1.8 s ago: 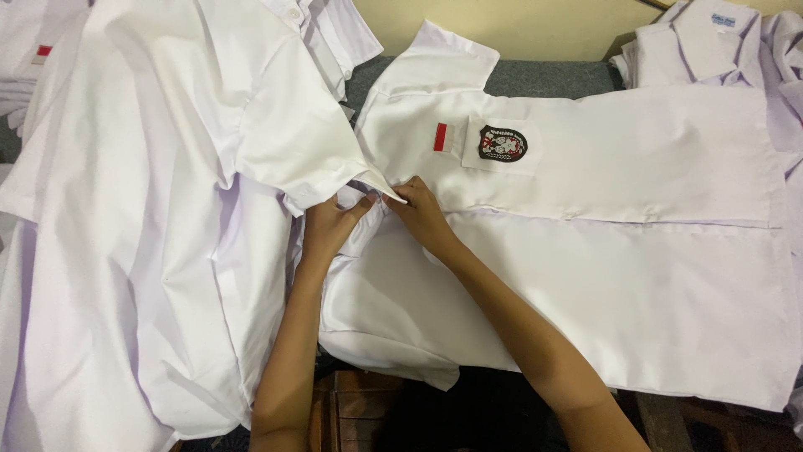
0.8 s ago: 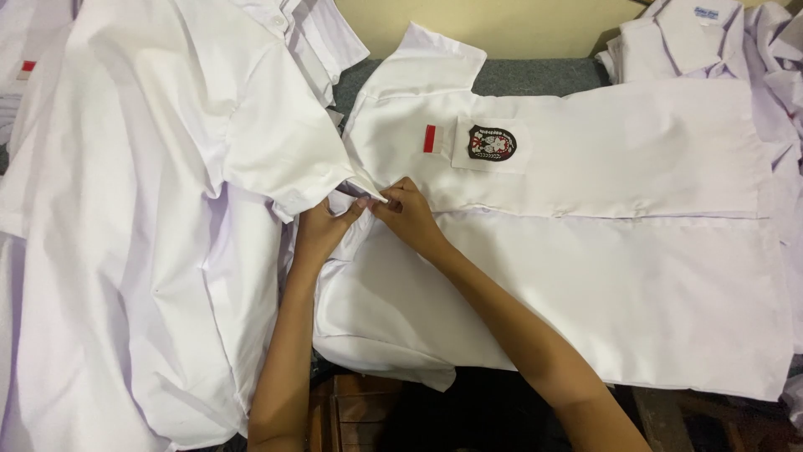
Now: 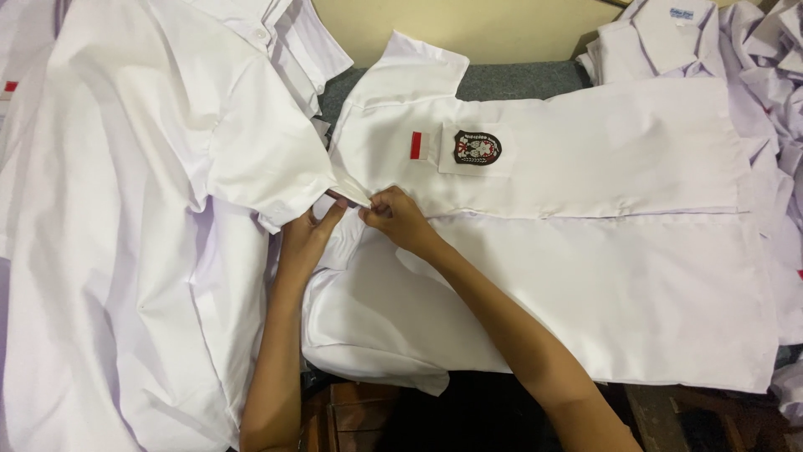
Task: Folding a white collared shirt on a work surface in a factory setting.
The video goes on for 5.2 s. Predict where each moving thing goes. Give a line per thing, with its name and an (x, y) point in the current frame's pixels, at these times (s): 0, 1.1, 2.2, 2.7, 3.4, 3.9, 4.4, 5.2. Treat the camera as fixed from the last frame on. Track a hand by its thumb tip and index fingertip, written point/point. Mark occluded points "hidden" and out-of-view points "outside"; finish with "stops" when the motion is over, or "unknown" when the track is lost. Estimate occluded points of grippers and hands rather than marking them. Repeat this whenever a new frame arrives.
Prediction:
right hand: (362, 214)/(371, 211) (372, 210)/(371, 205) (373, 213)/(369, 209) (374, 211)/(368, 204) stops

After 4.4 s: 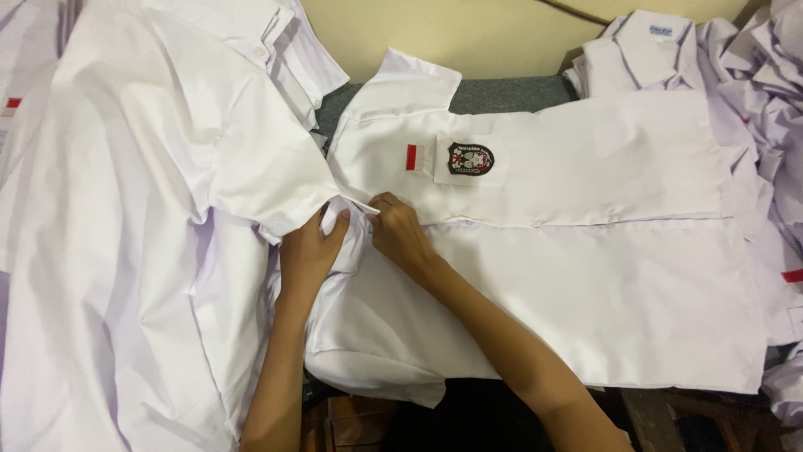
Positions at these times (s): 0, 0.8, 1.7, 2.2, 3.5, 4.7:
left hand: (349, 209)/(329, 199) (337, 200)/(317, 194) (320, 196)/(287, 173) (325, 200)/(292, 173) (327, 206)/(300, 172) (389, 233)/(372, 203)
right hand: (368, 212)/(371, 216) (373, 216)/(370, 222) (357, 229)/(353, 221) (354, 230)/(350, 213) (348, 230)/(352, 217) (402, 237)/(394, 209)

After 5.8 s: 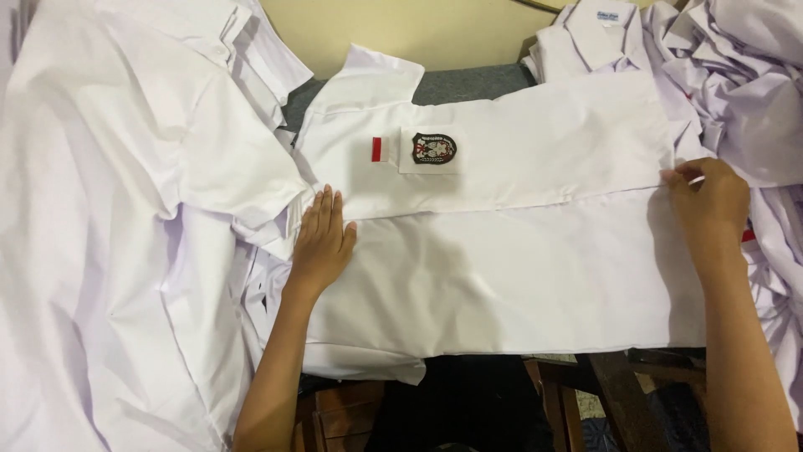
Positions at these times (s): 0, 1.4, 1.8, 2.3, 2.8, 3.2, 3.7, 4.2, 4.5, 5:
right hand: (672, 172)/(681, 174) (684, 139)/(695, 163) (670, 164)/(681, 168) (674, 167)/(686, 170) (594, 165)/(608, 146) (342, 299)/(343, 291) (336, 309)/(341, 303) (442, 358)/(456, 350) (421, 381)/(400, 339) (435, 419)/(429, 405)

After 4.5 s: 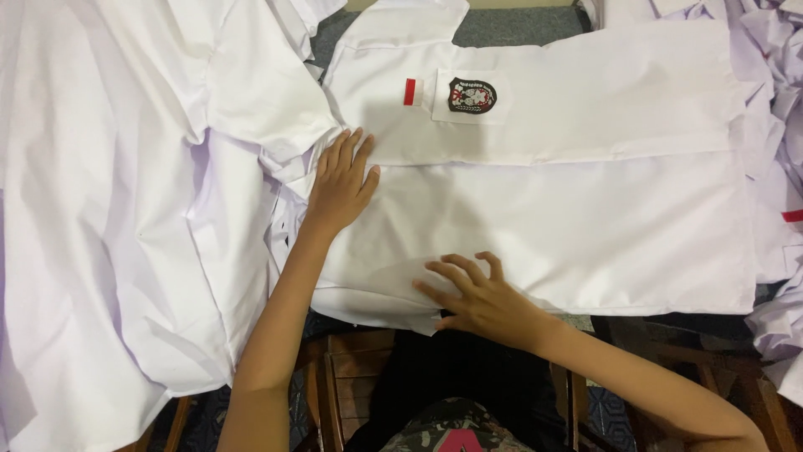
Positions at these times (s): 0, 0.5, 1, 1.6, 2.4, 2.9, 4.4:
left hand: (376, 170)/(372, 140) (376, 168)/(371, 136) (376, 169)/(369, 139) (375, 149)/(390, 143) (415, 153)/(408, 149) (415, 157)/(409, 155) (418, 155)/(412, 155)
right hand: (438, 333)/(421, 290) (451, 370)/(446, 356) (636, 267)/(644, 223) (481, 200)/(477, 193) (430, 151)/(432, 150) (440, 145)/(429, 145) (443, 145)/(432, 143)

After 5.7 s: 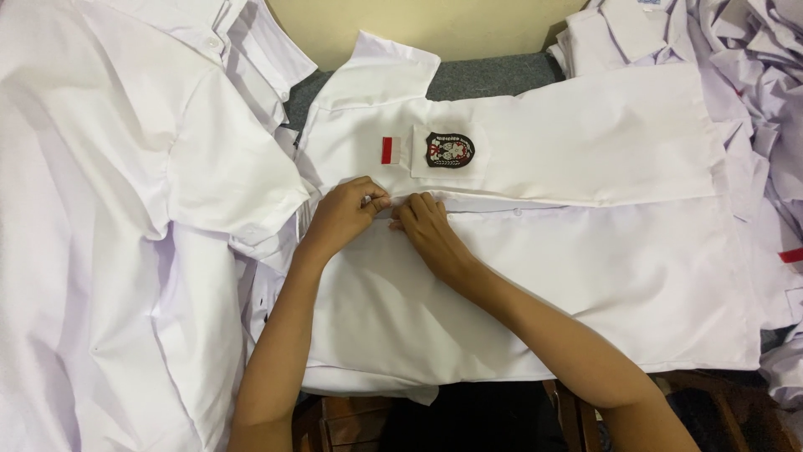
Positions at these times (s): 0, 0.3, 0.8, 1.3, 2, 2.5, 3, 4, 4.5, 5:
left hand: (389, 199)/(389, 204) (388, 197)/(389, 203) (389, 197)/(389, 203) (388, 198)/(388, 203) (390, 204)/(388, 208) (391, 216)/(392, 208) (387, 223)/(393, 209) (372, 221)/(380, 219) (374, 225)/(377, 225) (378, 220)/(374, 217)

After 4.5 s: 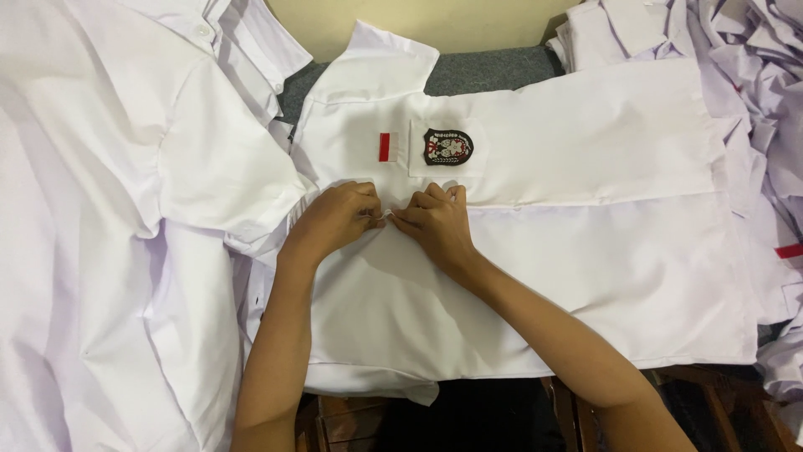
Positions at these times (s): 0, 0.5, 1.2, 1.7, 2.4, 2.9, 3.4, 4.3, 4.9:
left hand: (372, 221)/(375, 222) (376, 217)/(372, 214) (375, 206)/(343, 167) (376, 229)/(351, 169) (346, 218)/(344, 162) (339, 218)/(345, 169) stops
right hand: (392, 216)/(399, 218) (391, 215)/(395, 216) (403, 221)/(396, 220) (423, 226)/(409, 211) (480, 242)/(477, 201) (556, 219)/(560, 186) (680, 187)/(687, 142) (798, 296)/(796, 275) (754, 349)/(751, 366)

